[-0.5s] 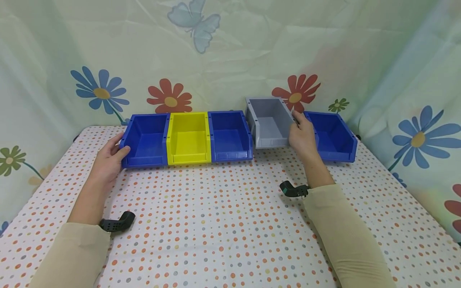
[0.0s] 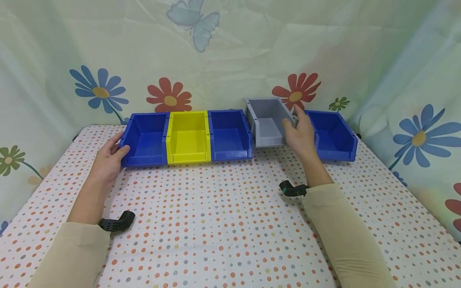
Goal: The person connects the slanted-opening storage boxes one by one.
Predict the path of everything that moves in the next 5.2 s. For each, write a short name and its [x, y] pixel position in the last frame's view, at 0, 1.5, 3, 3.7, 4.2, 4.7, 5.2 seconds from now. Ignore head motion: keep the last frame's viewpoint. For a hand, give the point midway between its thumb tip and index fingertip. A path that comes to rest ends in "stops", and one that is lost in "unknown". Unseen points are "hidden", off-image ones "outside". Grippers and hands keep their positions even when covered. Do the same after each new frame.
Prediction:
right hand: [301, 111] [263, 127] [261, 131] [261, 132] [261, 133] [260, 136] [260, 137]

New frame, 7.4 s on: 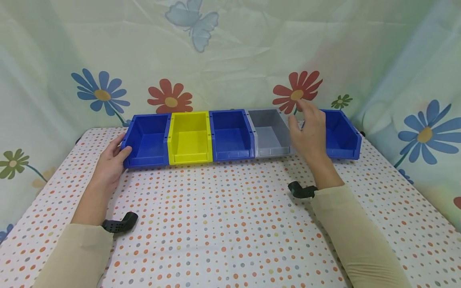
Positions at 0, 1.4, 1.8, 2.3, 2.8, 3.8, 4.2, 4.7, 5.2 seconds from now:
blue storage box: [335, 134] [335, 134] [335, 134] [335, 134] [332, 133] [332, 130] [332, 127] [332, 121] [327, 117]
right hand: [304, 106] [347, 97] [362, 101] [371, 116] [369, 129] [367, 130] [370, 129] [369, 124] [363, 119]

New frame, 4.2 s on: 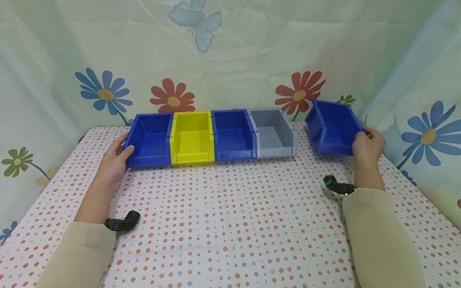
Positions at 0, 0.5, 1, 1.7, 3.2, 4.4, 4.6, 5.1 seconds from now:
blue storage box: [335, 127] [334, 121] [329, 117] [318, 117] [314, 120] stops
right hand: [373, 130] [372, 125] [366, 120] [354, 117] [353, 110] [312, 116] [310, 118] [308, 120]

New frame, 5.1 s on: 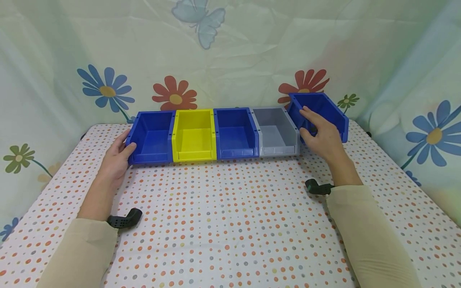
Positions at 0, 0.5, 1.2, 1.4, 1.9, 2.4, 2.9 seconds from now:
blue storage box: [318, 118] [317, 119] [316, 122] [317, 122] [315, 124] [314, 127] [313, 128]
right hand: [311, 119] [309, 121] [308, 122] [307, 123] [306, 127] stops

